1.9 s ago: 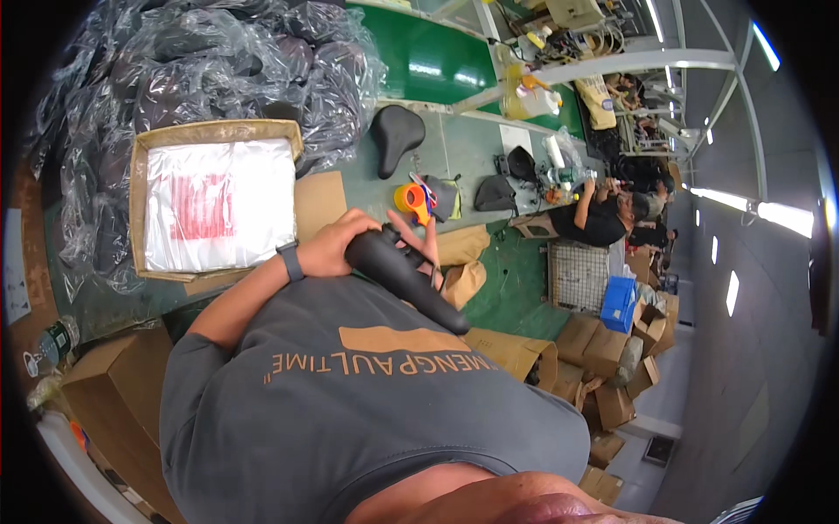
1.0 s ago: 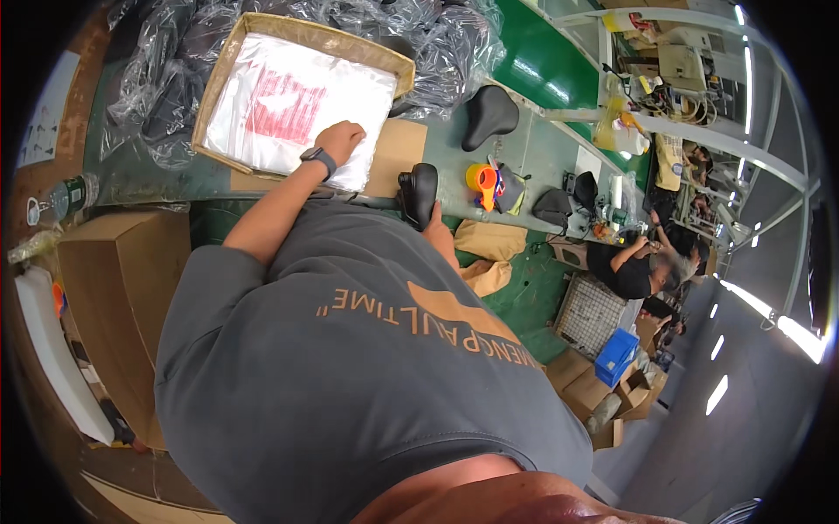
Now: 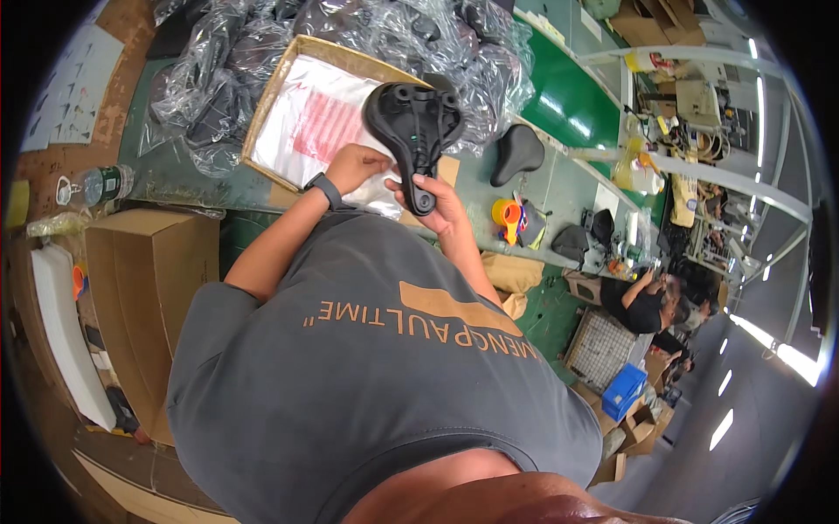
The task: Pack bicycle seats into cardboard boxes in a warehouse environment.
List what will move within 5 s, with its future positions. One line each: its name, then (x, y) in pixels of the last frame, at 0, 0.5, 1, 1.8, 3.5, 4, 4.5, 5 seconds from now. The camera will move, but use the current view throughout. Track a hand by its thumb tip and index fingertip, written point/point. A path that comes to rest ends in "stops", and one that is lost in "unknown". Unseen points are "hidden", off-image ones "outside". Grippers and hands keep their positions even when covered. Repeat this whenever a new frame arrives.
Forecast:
black bicycle seat: (413, 134) (424, 118) (399, 143) (280, 2) hidden hidden hidden hidden
clear plastic bag with red print: (334, 135) (354, 150) (367, 174) outside hidden hidden hidden hidden
black bicycle seat: (519, 152) (519, 152) (519, 152) (519, 152) (488, 159) (461, 164) (467, 173) (469, 216)
left hand: (384, 166)/(387, 163) (299, 119)/(306, 119) (369, 109)/(371, 106) outside (490, 161)/(476, 98) (455, 128)/(445, 112) (460, 189)/(456, 121) (401, 175)/(391, 168)
right hand: (417, 177)/(405, 160) (430, 164)/(418, 162) (414, 207)/(442, 148) (408, 213)/(403, 177) (469, 227)/(520, 194) (453, 240)/(501, 203) (450, 248)/(496, 210) (477, 255)/(453, 249)

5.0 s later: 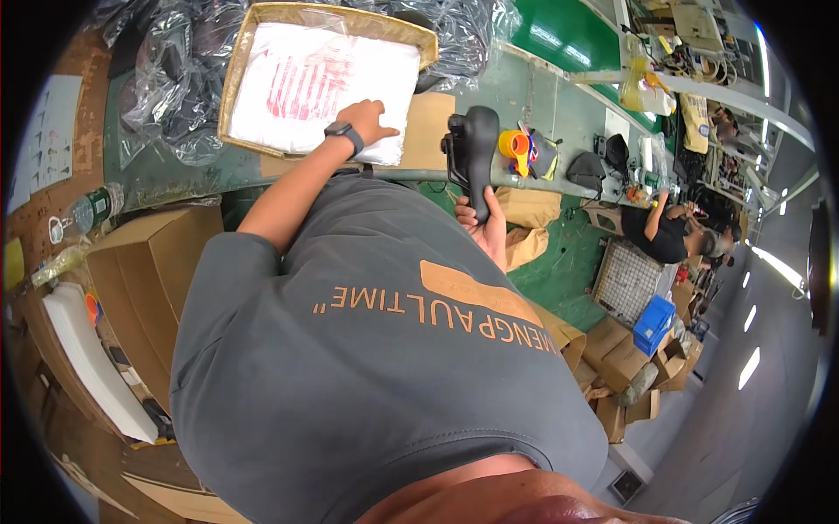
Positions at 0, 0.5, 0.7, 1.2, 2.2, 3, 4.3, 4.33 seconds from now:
black bicycle seat: (475, 151) (461, 188) (467, 189) (508, 138) (545, 156) (146, 197) (89, 301) (91, 306)
clear plastic bag with red print: (321, 89) (327, 92) (335, 97) (410, 119) (473, 186) (136, 203) (88, 294) (89, 298)
left hand: (392, 119)/(380, 114) (354, 115)/(348, 114) (366, 101)/(365, 100) (440, 156)/(440, 158) (366, 137)/(377, 132) (219, 231)/(204, 203) (128, 297)/(125, 281) (130, 303)/(126, 292)
right hand: (488, 190)/(462, 187) (468, 204)/(448, 209) (468, 213)/(459, 205) (484, 187)/(468, 165) (516, 196)/(500, 177) (251, 240)/(227, 197) outside outside

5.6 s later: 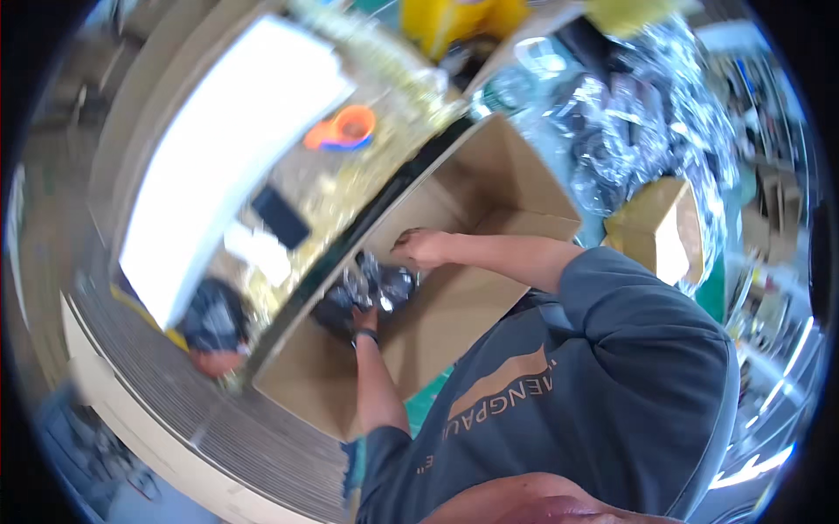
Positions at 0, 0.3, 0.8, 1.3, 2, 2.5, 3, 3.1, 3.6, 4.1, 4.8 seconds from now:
bagged black bicycle seat: (389, 284) (369, 285) stops
bagged black bicycle seat: hidden (597, 147) (542, 143) (555, 204) (482, 240) (396, 248) (390, 269) (394, 251) stops
bagged black bicycle seat: hidden (630, 101) (630, 101) (611, 97) (621, 129) (471, 220) (410, 237) (420, 226) stops
bagged black bicycle seat: hidden hidden hidden hidden hidden hidden (637, 144) (637, 144) (627, 141) (616, 191) (431, 219)
left hand: (375, 302)/(352, 301) (439, 228)/(419, 214) (584, 163)/(570, 156) (599, 228)/(590, 226) (486, 312)/(477, 278) (419, 253)/(410, 260) (417, 293)/(396, 282) (419, 288)/(394, 272) (501, 271)/(489, 250) (466, 313)/(449, 318) (448, 352)/(432, 349)
right hand: (410, 258)/(392, 256) (610, 152)/(623, 138) (586, 178)/(578, 183) (615, 118)/(639, 111) (649, 198)/(633, 177) (468, 208)/(459, 206) (437, 238)/(421, 238) (490, 184)/(471, 171) (604, 150)/(633, 174) (661, 214)/(625, 191) (434, 221)/(433, 200)

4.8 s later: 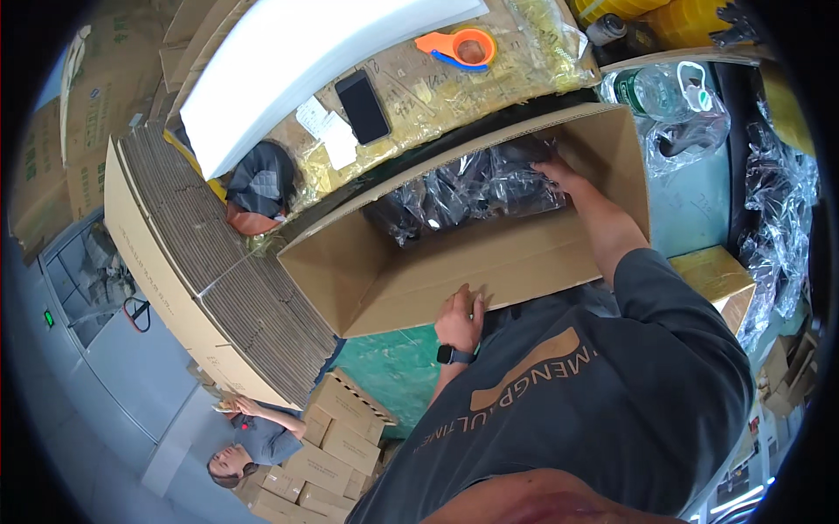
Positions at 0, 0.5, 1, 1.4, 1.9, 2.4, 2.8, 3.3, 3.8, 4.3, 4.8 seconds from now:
bagged black bicycle seat: (528, 164) (549, 156) (575, 159) (562, 144) (558, 143) hidden hidden hidden hidden hidden hidden
white foam sheet: (302, 59) (302, 59) (333, 11) (340, 10) outside (433, 165) (493, 178) stops
bagged black bicycle seat: (688, 131) (688, 131) (688, 131) (688, 131) (688, 131) (698, 118) (666, 94) (608, 199) (438, 225) (403, 236) (390, 218)
bagged black bicycle seat: hidden hidden hidden hidden hidden hidden (798, 215) (791, 225) (764, 222) (489, 220) (432, 199)
left hand: (478, 296)/(466, 285) (427, 105)/(418, 84) (374, 1)/outside (372, 5)/outside outside (526, 232)/(526, 226) (635, 195)/(624, 174) (647, 279)/(642, 261) (508, 294)/(483, 266) (378, 235)/(380, 228) (398, 230)/(401, 214)
right hand: (530, 167)/(539, 148) (564, 178)/(567, 166) (568, 230)/(580, 198) (558, 198)/(559, 189) (539, 193)/(543, 182) (713, 152)/(744, 187) (703, 150)/(693, 143) (790, 245)/(813, 248) (777, 231)/(767, 218) (524, 253)/(526, 219) (451, 245)/(460, 214)

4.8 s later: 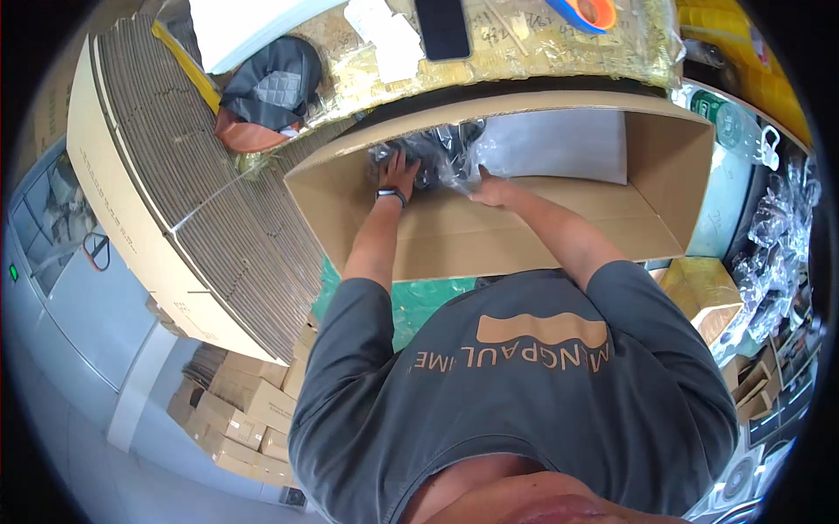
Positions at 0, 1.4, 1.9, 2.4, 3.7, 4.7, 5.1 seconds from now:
bagged black bicycle seat: hidden (754, 218) (687, 199) (713, 260) (497, 139) hidden hidden
bagged black bicycle seat: hidden (774, 279) (771, 276) (716, 196) (542, 128) hidden hidden
bagged black bicycle seat: hidden (782, 199) (782, 199) (782, 199) hidden (764, 176) (728, 206)
left hand: (411, 175)/(416, 157) (726, 224)/(725, 185) (672, 222)/(700, 183) (698, 282)/(686, 249) (511, 151)/(507, 138) (688, 250)/(699, 227) (712, 229)/(739, 225)
right hand: (471, 199)/(482, 167) (739, 239)/(746, 240) (768, 256)/(779, 258) (708, 219)/(737, 197) (579, 187)/(573, 169) (774, 179)/(765, 183) (738, 230)/(729, 227)

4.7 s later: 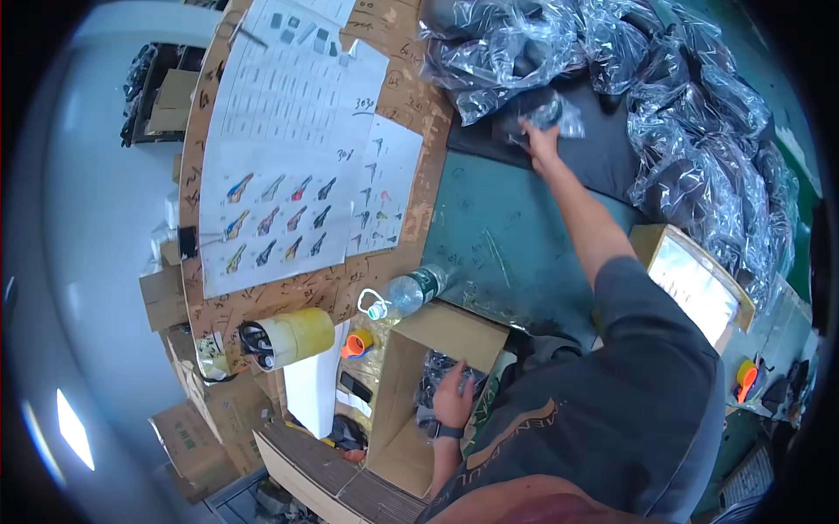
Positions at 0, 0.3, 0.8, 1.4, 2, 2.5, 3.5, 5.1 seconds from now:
bagged black bicycle seat: (535, 118) (541, 231) (544, 279) (445, 388) (477, 353) (470, 323) hidden hidden
bagged black bicycle seat: (492, 72) (492, 72) (507, 101) (511, 217) (540, 293) (515, 303) (397, 421) (413, 435)
bagged black bicycle seat: hidden hidden hidden hidden (524, 119) (524, 119) (510, 143) (442, 397)
left hand: (470, 381)/(459, 363) (520, 302)/(520, 263) (542, 322)/(517, 286) (450, 435)/(452, 414) (463, 367)/(467, 354) (482, 342)/(481, 338) (464, 410)/(470, 395) (460, 425)/(447, 428)
right hand: (517, 122)/(540, 121) (554, 234)/(577, 218) (516, 80)/(508, 64) (573, 231)/(581, 229) (580, 298)/(608, 259) (553, 290)/(567, 276) (525, 187)/(507, 156) (436, 410)/(431, 414)

